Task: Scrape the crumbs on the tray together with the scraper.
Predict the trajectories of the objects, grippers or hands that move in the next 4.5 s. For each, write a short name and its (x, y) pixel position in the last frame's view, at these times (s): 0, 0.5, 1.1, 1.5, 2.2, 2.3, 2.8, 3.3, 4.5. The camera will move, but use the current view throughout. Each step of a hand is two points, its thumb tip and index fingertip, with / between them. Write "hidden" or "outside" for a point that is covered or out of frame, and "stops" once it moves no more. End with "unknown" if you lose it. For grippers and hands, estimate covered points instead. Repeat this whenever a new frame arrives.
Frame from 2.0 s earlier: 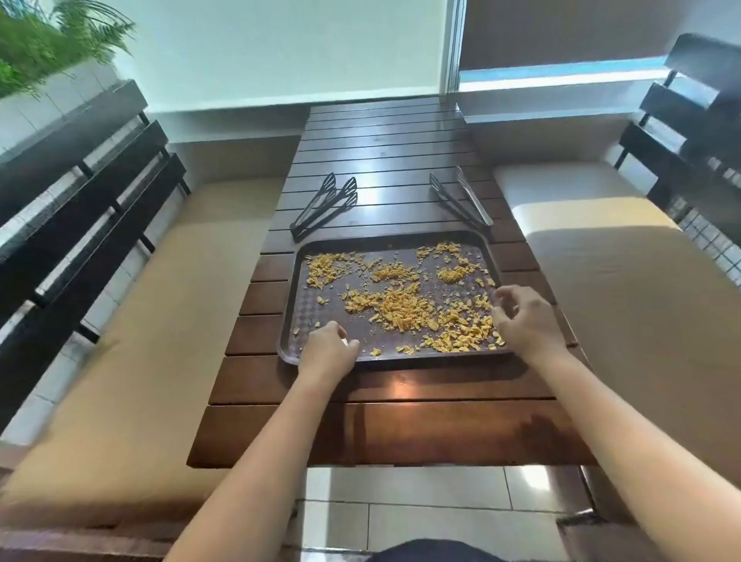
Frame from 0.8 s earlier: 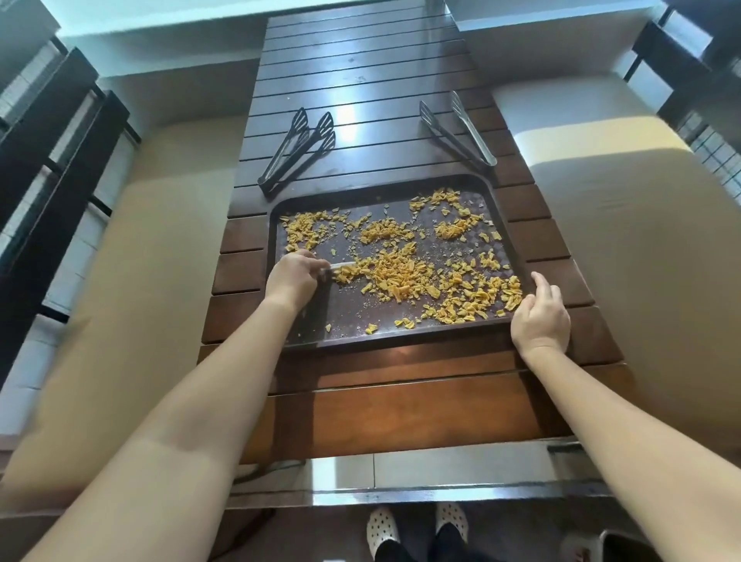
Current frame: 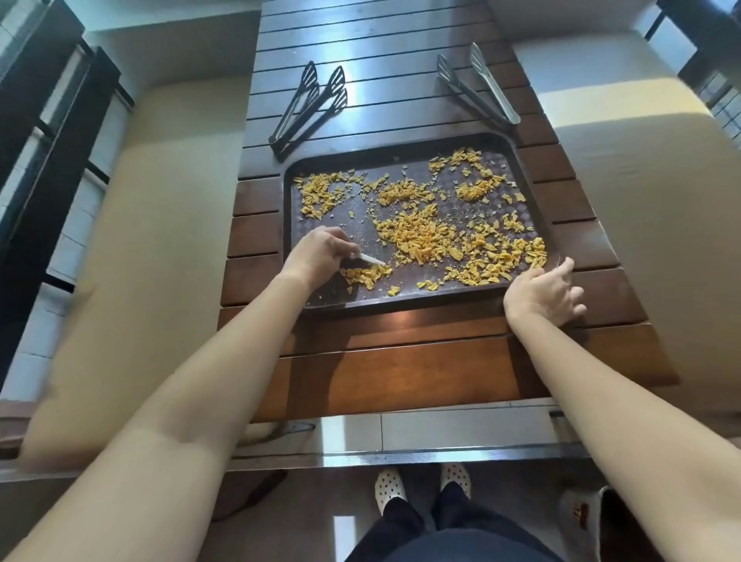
small white scraper: (368, 258) (397, 267) (392, 288) (384, 282) (347, 273) (342, 265) (315, 222) (332, 237) (333, 259)
left hand: (344, 249)/(356, 249) (380, 279)/(393, 263) (371, 285)/(381, 285) (366, 280)/(374, 283) (328, 278)/(331, 274) (323, 270)/(325, 263) (296, 230)/(300, 229) (314, 235)/(320, 236) (304, 249)/(315, 249)
right hand: (550, 270)/(577, 260) (552, 273)/(576, 261) (552, 273)/(576, 260) (551, 273)/(574, 261) (552, 272)/(575, 260) (551, 271)/(577, 260) (524, 268)/(568, 260) (488, 273)/(550, 277) (489, 274)/(554, 276)

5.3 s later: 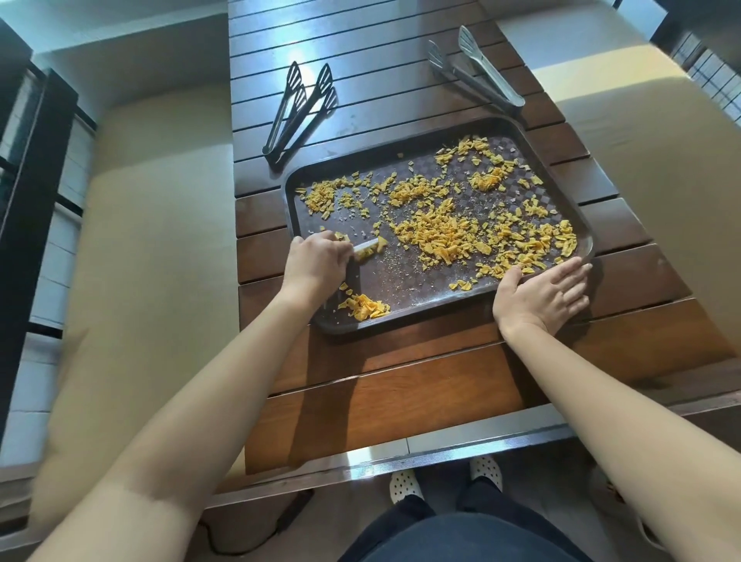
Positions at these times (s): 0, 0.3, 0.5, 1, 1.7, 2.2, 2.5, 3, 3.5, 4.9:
small white scraper: (365, 246) (349, 218) (371, 249) (377, 226) (398, 255) (388, 247) (373, 287) (338, 243) (363, 253) (338, 227)
left hand: (340, 240)/(345, 240) (333, 221)/(337, 220) (349, 248)/(359, 247) (351, 225)/(362, 226) (370, 244)/(382, 246) (360, 242)/(372, 240) (347, 275)/(363, 273) (321, 252)/(327, 253) (341, 255)/(349, 252) (324, 237)/(325, 232)
right hand: (522, 267)/(588, 259) (521, 267)/(587, 260) (521, 266)/(588, 259) (519, 265)/(585, 257) (519, 264)/(585, 256) (520, 264)/(585, 256) (519, 264)/(585, 255) (519, 264)/(585, 256) (519, 264)/(586, 255) (533, 253)/(597, 246)

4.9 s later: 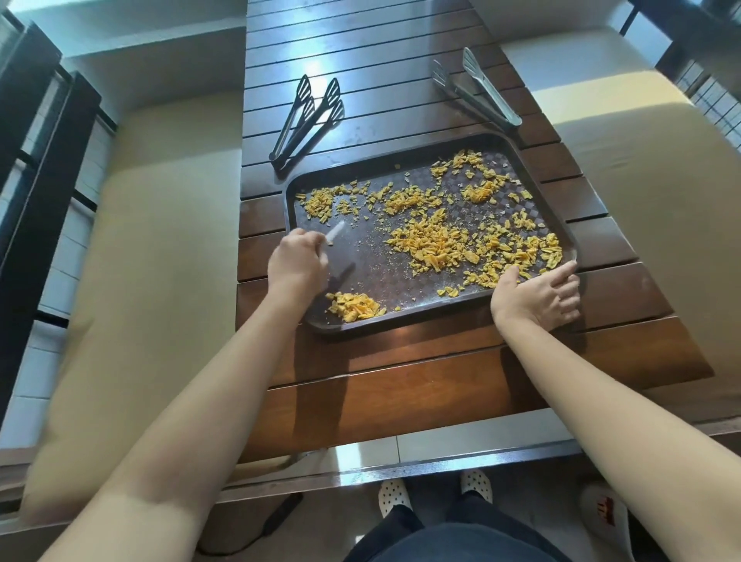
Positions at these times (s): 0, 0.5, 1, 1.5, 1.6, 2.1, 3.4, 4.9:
small white scraper: (335, 232) (315, 203) (299, 189) (327, 209) (319, 204) (317, 193) (337, 230) (358, 226)
left hand: (320, 241)/(323, 236) (303, 216)/(306, 217) (294, 202)/(291, 203) (319, 218)/(318, 220) (315, 213)/(312, 214) (312, 204)/(313, 204) (331, 245)/(329, 243) (341, 232)/(347, 229)
right hand: (521, 266)/(583, 262) (548, 267)/(593, 253) stops

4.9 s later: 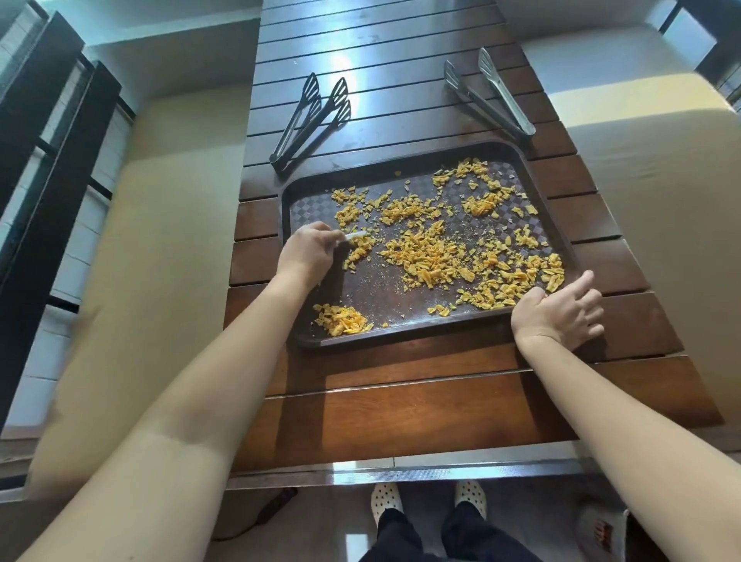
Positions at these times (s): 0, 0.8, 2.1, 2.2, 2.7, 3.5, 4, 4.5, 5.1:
small white scraper: (353, 235) (367, 264) (354, 272) (350, 286) (386, 290) (382, 290) (345, 301) (359, 312) (417, 307)
left hand: (335, 241)/(342, 238) (340, 264)/(355, 265) (328, 268)/(343, 268) (324, 276)/(339, 277) (365, 278)/(380, 276) (356, 283)/(372, 281) (319, 303)/(345, 302) (338, 292)/(356, 294) (398, 293)/(419, 288)

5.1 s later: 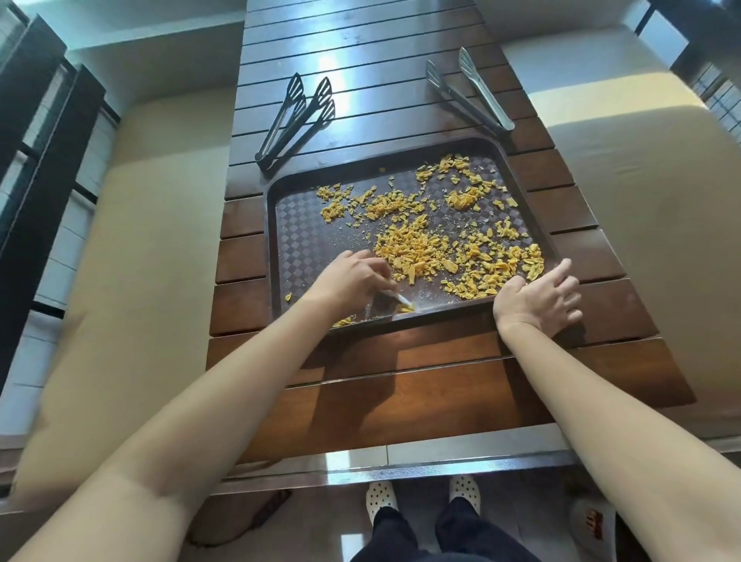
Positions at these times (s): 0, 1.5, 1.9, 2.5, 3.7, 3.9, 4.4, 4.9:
small white scraper: (402, 299) (430, 282) (365, 294) (379, 304) (346, 307) (379, 263) (363, 279) (385, 247)
left hand: (383, 285)/(403, 280) (397, 268)/(421, 267) (344, 279)/(365, 280) (359, 281)/(376, 281) (322, 286)/(343, 286) (354, 251)/(369, 250) (340, 269)/(355, 270) (359, 239)/(379, 241)

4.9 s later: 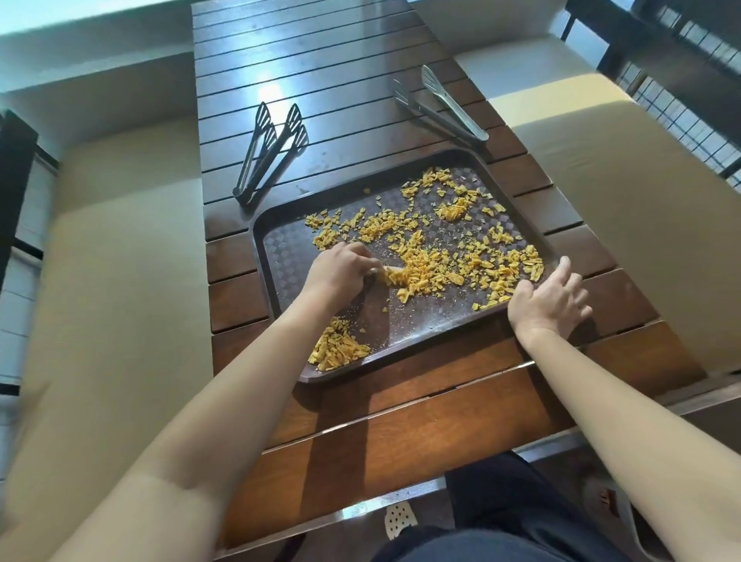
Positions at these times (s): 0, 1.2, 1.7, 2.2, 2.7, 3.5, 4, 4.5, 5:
small white scraper: (388, 269) (376, 270) (396, 282) (375, 308) (368, 334) (362, 308) (359, 312) (416, 259) (392, 258)
yellow crumbs: (423, 268) (424, 268) (424, 270) (424, 270) (425, 272) (426, 272) (426, 271) (431, 273) (437, 272)
left hand: (361, 265)/(381, 263) (357, 273)/(369, 268) (381, 278)/(387, 278) (361, 293)/(373, 292) (347, 318)/(368, 320) (336, 300)/(353, 298) (341, 298)/(354, 296) (396, 255)/(407, 253) (374, 257)/(383, 254)

